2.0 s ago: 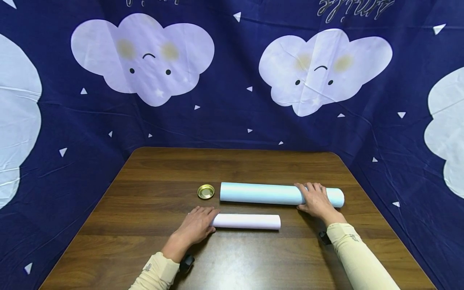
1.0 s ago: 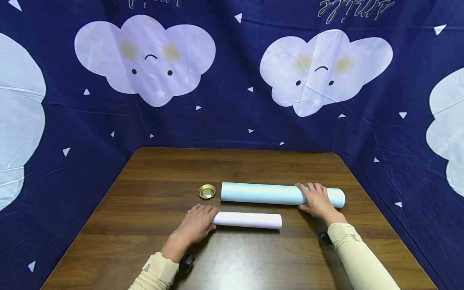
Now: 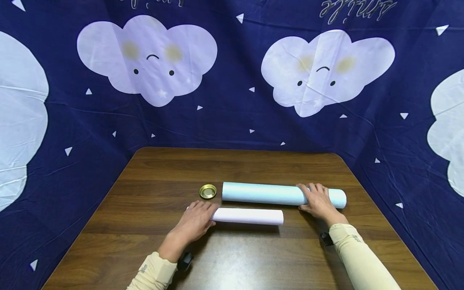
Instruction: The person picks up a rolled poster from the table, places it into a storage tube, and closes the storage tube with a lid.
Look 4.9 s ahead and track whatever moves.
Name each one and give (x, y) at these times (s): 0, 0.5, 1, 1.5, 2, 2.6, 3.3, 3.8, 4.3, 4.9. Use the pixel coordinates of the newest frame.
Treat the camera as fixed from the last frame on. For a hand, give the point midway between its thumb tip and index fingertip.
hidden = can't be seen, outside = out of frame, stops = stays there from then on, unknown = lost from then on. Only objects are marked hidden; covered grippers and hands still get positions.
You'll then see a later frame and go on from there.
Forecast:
white rolled poster: (236, 215) (235, 214) (234, 210) (226, 205) (216, 199) (202, 191) (188, 185) (180, 183) (175, 179) (174, 177)
light blue storage tube: (284, 195) (286, 194) (290, 190) (293, 186) (296, 182) (299, 180) (299, 177) (302, 176) stops
left hand: (217, 216) (216, 214) (214, 210) (206, 206) (196, 201) (180, 193) (164, 189) (158, 187) (153, 183) (154, 181)
right hand: (299, 196) (301, 195) (305, 191) (309, 188) (312, 184) (316, 181) (317, 178) (319, 178) stops

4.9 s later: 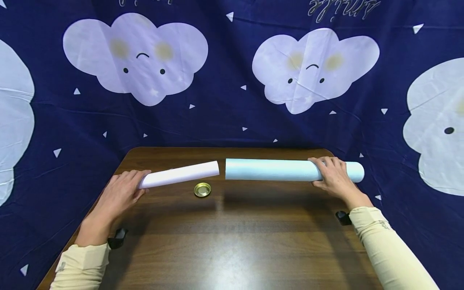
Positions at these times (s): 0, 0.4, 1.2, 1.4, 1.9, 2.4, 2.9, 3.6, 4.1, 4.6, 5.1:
white rolled poster: (167, 176) (170, 175) (177, 176) (179, 176) (186, 175) (194, 174) (202, 173) (207, 174) stops
light blue storage tube: (294, 170) (294, 170) (293, 171) (291, 171) (290, 171) (288, 171) (287, 171) (287, 172) (285, 172) stops
left hand: (147, 181) (150, 180) (157, 180) (158, 179) (166, 178) (173, 177) (182, 176) (191, 175) (199, 177) (205, 177) (210, 178)
right hand: (312, 172) (313, 171) (311, 171) (310, 171) (308, 171) (307, 171) (306, 171) (306, 172) (304, 173) stops

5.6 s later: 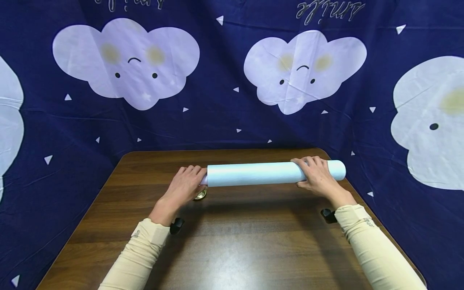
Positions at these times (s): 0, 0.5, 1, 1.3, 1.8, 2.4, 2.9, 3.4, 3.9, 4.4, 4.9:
white rolled poster: (204, 179) (203, 179) (197, 177) (195, 176) (194, 177) (194, 177) (195, 177) (198, 176) (203, 176) (207, 175) hidden
left hand: (206, 181) (206, 180) (195, 177) (185, 177) (182, 179) (182, 176) (184, 176) (190, 175) (200, 175) (208, 175) (210, 174)

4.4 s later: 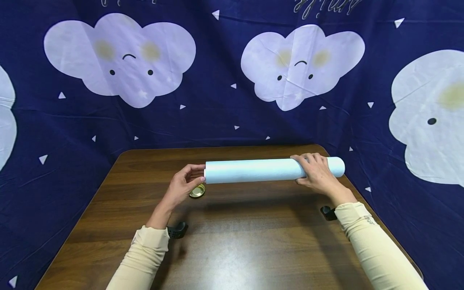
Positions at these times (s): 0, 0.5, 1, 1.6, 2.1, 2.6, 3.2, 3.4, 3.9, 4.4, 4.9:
left hand: (206, 173) (208, 172) (207, 173) (199, 171) (193, 172) (194, 174) (199, 181) (199, 183) (201, 186) stops

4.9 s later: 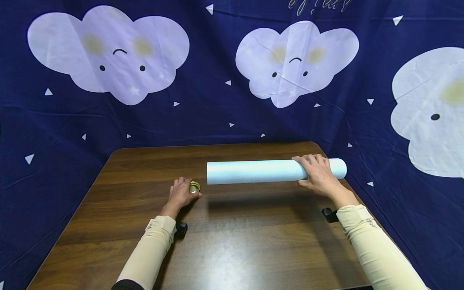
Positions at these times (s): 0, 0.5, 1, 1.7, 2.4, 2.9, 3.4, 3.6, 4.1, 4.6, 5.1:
round gold metal lid: (194, 188) (194, 187) (193, 187) (187, 186) (185, 179) (182, 174) (177, 170) (176, 169) (177, 167) (181, 166) (189, 166)
left hand: (196, 187) (196, 187) (195, 186) (190, 184) (188, 177) (185, 171) (181, 166) (181, 165) (180, 164) (183, 164) (190, 164)

